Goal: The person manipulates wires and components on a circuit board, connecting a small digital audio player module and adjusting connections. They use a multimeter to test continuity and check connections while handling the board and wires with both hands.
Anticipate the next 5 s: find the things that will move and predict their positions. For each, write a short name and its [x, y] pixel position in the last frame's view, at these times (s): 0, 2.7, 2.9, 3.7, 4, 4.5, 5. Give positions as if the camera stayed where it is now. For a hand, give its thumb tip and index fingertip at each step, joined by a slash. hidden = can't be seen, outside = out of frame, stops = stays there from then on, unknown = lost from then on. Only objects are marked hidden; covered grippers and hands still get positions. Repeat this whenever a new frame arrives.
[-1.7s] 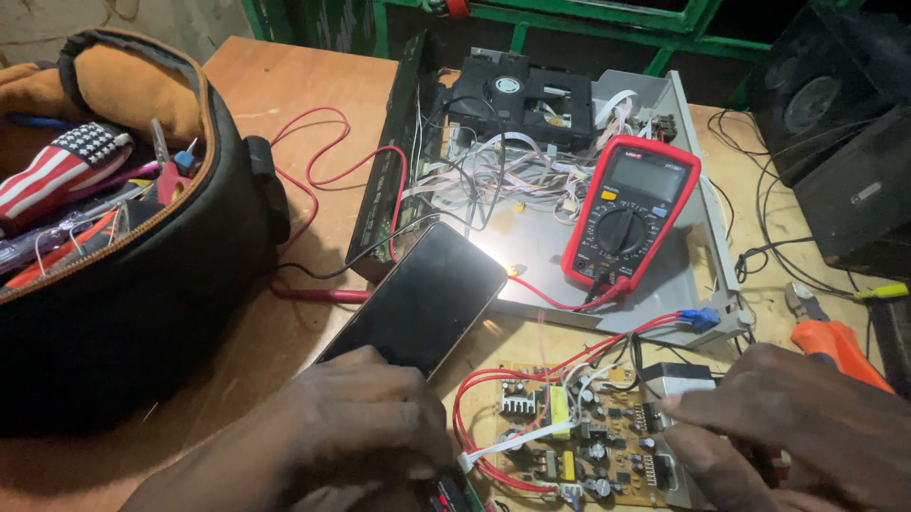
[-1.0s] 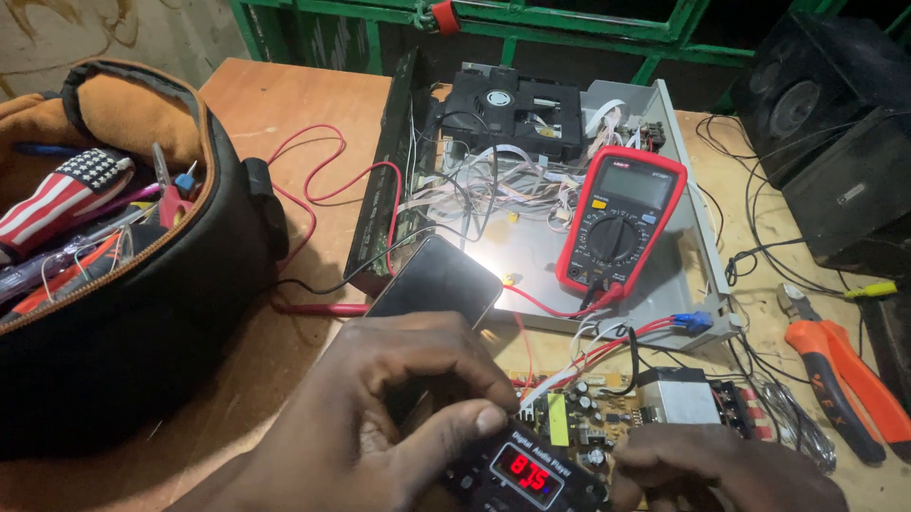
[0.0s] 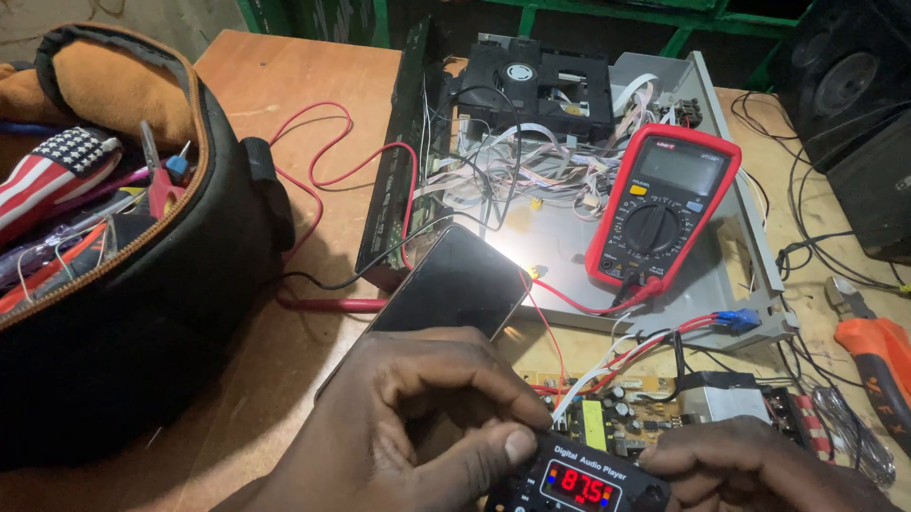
black digital audio player module: [579, 484] [547, 488] [501, 500] [448, 479] [450, 489] stops
white ribbon cable with split ends: [595, 373] [603, 411] [611, 441] [572, 442] stops
thin black wire: [673, 353] [673, 353] [673, 353] [673, 353] [704, 354] [700, 373] [696, 355]
left hand: [534, 434]/[548, 428] [534, 483]/[544, 466] [522, 482]/[542, 502] [483, 457]/[475, 462] [457, 450]/[483, 470] [590, 325]/[597, 321] [580, 344]/[587, 351]

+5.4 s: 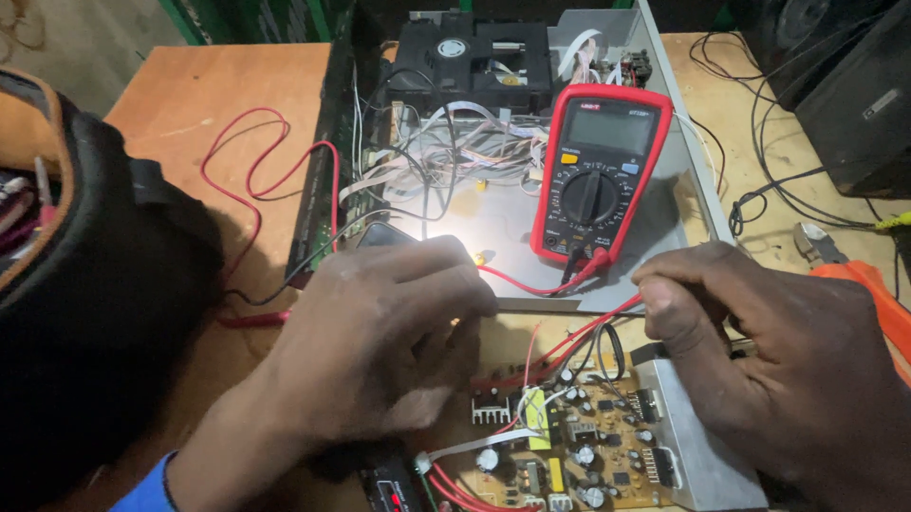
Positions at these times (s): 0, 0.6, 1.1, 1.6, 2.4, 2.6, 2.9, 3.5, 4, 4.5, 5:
thin black wire: [615, 319] [609, 359] [606, 361] [611, 363] [600, 370] [598, 361] [598, 373] [529, 414] [542, 406] [537, 409] [530, 412]
left hand: [464, 337]/[475, 327] [440, 374]/[480, 326] [439, 381]/[479, 329] [429, 405]/[480, 328] [455, 369]/[468, 336] [455, 392]/[481, 338] [496, 362]/[496, 356] [522, 420]/[523, 403] [523, 401]/[526, 395] [519, 387]/[519, 391] [514, 386]/[515, 392]
right hand: [662, 297]/[646, 287] [656, 399]/[637, 415] [641, 414]/[626, 422] [635, 403]/[633, 429] [643, 428]/[631, 452] [644, 423]/[623, 445] [687, 400]/[668, 424] [591, 405]/[571, 386] [595, 410]/[574, 401] [583, 441]/[559, 373] [582, 424]/[553, 373]

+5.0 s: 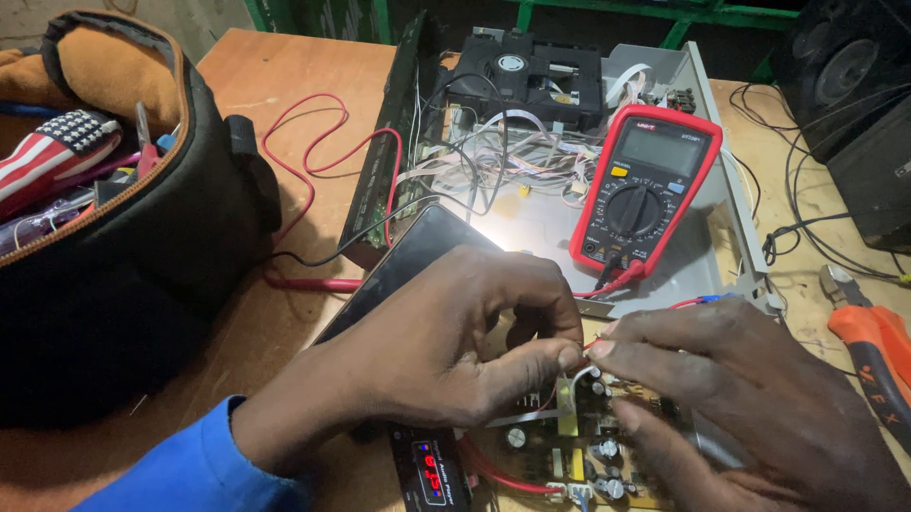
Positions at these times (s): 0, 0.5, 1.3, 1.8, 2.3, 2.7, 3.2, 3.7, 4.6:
white ribbon cable with split ends: [547, 414] [549, 402] [529, 371] [527, 361] [542, 385] [541, 382] [545, 372] [556, 387] [556, 387]
left hand: [572, 352]/[568, 363] [558, 326]/[532, 345] [494, 301]/[473, 292] [500, 289]/[475, 286] [519, 307]/[482, 307] [545, 296]/[518, 300] [541, 273]/[526, 282] [525, 284]/[558, 282] [553, 342]/[570, 326]
right hand: [621, 406]/[599, 355] [674, 351]/[660, 322] [708, 352]/[680, 342] [726, 310]/[709, 302] [715, 308]/[698, 297] [704, 311]/[683, 306] [698, 317]/[677, 313] [706, 311]/[690, 301] [739, 288]/[718, 278]

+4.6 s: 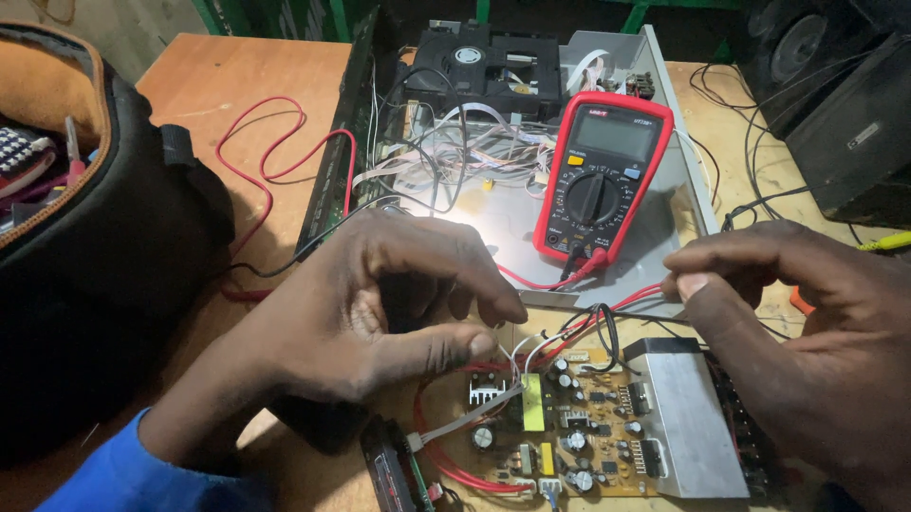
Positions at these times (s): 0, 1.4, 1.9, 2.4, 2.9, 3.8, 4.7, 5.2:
left hand: [498, 342]/[518, 322] [510, 330]/[465, 334] [509, 325]/[455, 334] [508, 327]/[454, 340] [507, 326]/[463, 339] [512, 334]/[464, 344] stops
right hand: [693, 271]/[672, 262] [660, 291]/[645, 287] [652, 297]/[637, 290] [649, 299]/[634, 297] [649, 302]/[635, 301] [657, 287]/[639, 283] [623, 370]/[594, 300] [596, 379]/[584, 324]

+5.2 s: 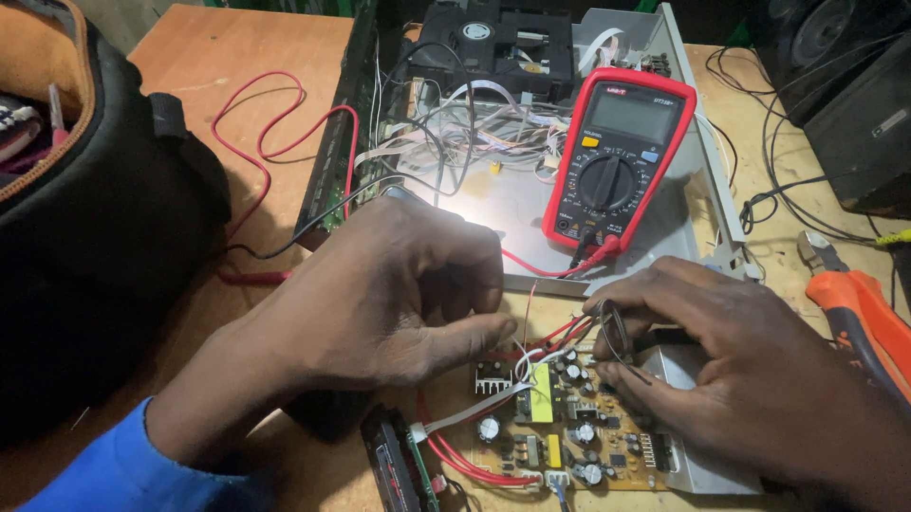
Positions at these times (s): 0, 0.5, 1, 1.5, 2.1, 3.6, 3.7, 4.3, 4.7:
right hand: [605, 372]/[594, 315] [599, 375]/[599, 320] [606, 373]/[602, 326] [607, 409]/[596, 302] [617, 416]/[609, 334] [609, 381]/[611, 315] [606, 378]/[611, 322] [608, 381]/[610, 314] [605, 379]/[607, 322]

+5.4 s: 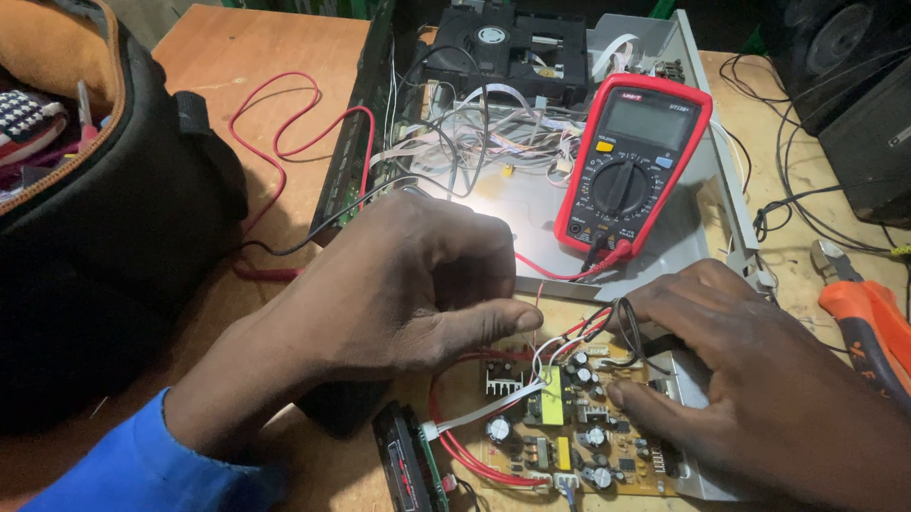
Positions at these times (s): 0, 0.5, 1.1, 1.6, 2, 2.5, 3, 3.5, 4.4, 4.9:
left hand: [538, 316]/[484, 318] [543, 315]/[482, 315] [542, 316]/[483, 320] [542, 315]/[487, 321] [535, 312]/[495, 319] [516, 305]/[524, 297] [522, 314]/[544, 303] [506, 330]/[557, 325] [516, 284]/[541, 298] [526, 286]/[536, 298]
right hand: [617, 391]/[623, 331] [617, 416]/[619, 340] [627, 459]/[597, 338] [624, 457]/[602, 331] [620, 454]/[595, 334] [621, 419]/[622, 313] [614, 373]/[631, 278] [639, 345]/[634, 335] [687, 327]/[650, 330] [773, 273]/[693, 305]

